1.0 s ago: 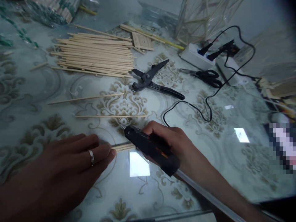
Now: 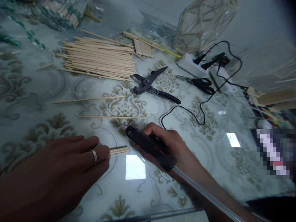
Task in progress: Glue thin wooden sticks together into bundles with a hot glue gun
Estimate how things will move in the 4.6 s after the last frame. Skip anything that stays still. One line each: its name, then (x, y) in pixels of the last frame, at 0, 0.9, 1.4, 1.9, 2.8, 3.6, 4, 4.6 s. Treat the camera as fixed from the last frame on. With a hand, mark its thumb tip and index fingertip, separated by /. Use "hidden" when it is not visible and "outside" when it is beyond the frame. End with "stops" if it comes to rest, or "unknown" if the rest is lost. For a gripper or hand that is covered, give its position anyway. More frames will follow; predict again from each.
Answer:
black hot glue gun: (151, 147) (166, 140) (171, 138) (165, 139) (249, 102) (199, 107) (208, 113) (190, 151)
small bundle of thin wooden sticks: (116, 151) (111, 161) (114, 158) (111, 159) (108, 155) (111, 156) (112, 156) (119, 159)
left hand: (85, 162)/(112, 169) (96, 157)/(88, 168) unknown
right hand: (142, 154)/(144, 147) (136, 147)/(142, 144) (138, 152)/(144, 144) (135, 152)/(142, 146) (194, 103)/(209, 109) (167, 112)/(172, 111) (165, 116)/(166, 118) (137, 160)/(150, 146)

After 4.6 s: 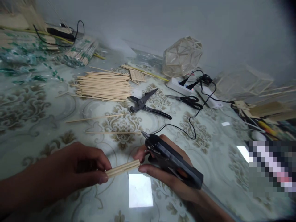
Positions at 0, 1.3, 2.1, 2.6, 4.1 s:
black hot glue gun: (173, 160) (174, 145) (161, 152) (160, 155) (169, 160)
small bundle of thin wooden sticks: (118, 170) (116, 155) (120, 158) (120, 159) (140, 198)
left hand: (110, 176)/(103, 178) (85, 155)/(88, 164) (108, 157)/(111, 158) (106, 155)/(108, 165) unknown
right hand: (133, 169)/(144, 157) (146, 150)/(153, 145) (144, 156)/(153, 155) (144, 160)/(150, 156) (150, 169)/(150, 170)

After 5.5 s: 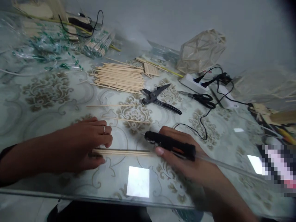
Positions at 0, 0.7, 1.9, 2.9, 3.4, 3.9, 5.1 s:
black hot glue gun: (170, 146) (138, 162) (138, 162) (140, 164) (143, 164) hidden (145, 164)
small bundle of thin wooden sticks: (124, 153) (111, 153) (110, 153) (111, 153) (112, 153) (111, 150) (116, 153)
left hand: (102, 154)/(100, 154) (105, 154)/(99, 156) (105, 153)/(98, 156) (105, 150)/(98, 156) (105, 150)/(98, 155) (106, 147)/(99, 155) (112, 149)/(109, 156)
right hand: (152, 145)/(166, 154) (123, 162)/(132, 161) (122, 161)/(132, 162) (125, 160)/(136, 164) (129, 160)/(138, 164) unknown

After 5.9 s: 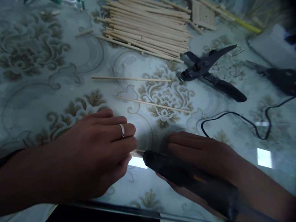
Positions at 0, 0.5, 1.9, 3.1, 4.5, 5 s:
black hot glue gun: (190, 180) (193, 180) (192, 173) (192, 177) (206, 181) (210, 180)
small bundle of thin wooden sticks: (138, 154) (140, 154) (142, 154) (146, 156) (152, 156) (154, 155)
left hand: (130, 147)/(126, 161) (130, 148)/(126, 161) (127, 148)/(130, 157) (139, 150)/(140, 164) (140, 148)/(141, 164) (143, 146)/(142, 164)
right hand: (162, 163)/(171, 179) (166, 167)/(168, 175) (170, 169)/(188, 181) (174, 168)/(186, 180) (176, 175)/(193, 186) (181, 172)/(196, 188)

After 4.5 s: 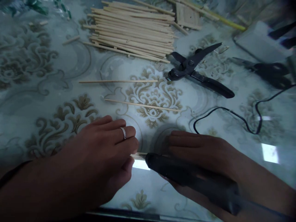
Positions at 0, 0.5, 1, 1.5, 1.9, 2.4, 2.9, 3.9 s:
black hot glue gun: (192, 179) (195, 178) (200, 177) (200, 172) (200, 171) (198, 171) (199, 171) (205, 169)
small bundle of thin wooden sticks: (140, 157) (142, 156) (144, 155) (144, 152) (145, 150) (146, 151) (147, 150) (148, 148)
left hand: (128, 149)/(129, 165) (130, 147)/(130, 165) (128, 146)/(127, 164) (123, 141)/(124, 158) (135, 145)/(137, 152) (139, 143)/(134, 159) (134, 139)/(133, 158) (129, 140)/(129, 154)
right hand: (164, 174)/(180, 185) (169, 172)/(183, 186) (175, 169)/(183, 183) (174, 170)/(194, 184) (169, 166)/(192, 181) (170, 166)/(193, 181) (176, 166)/(192, 181) (183, 166)/(207, 184)

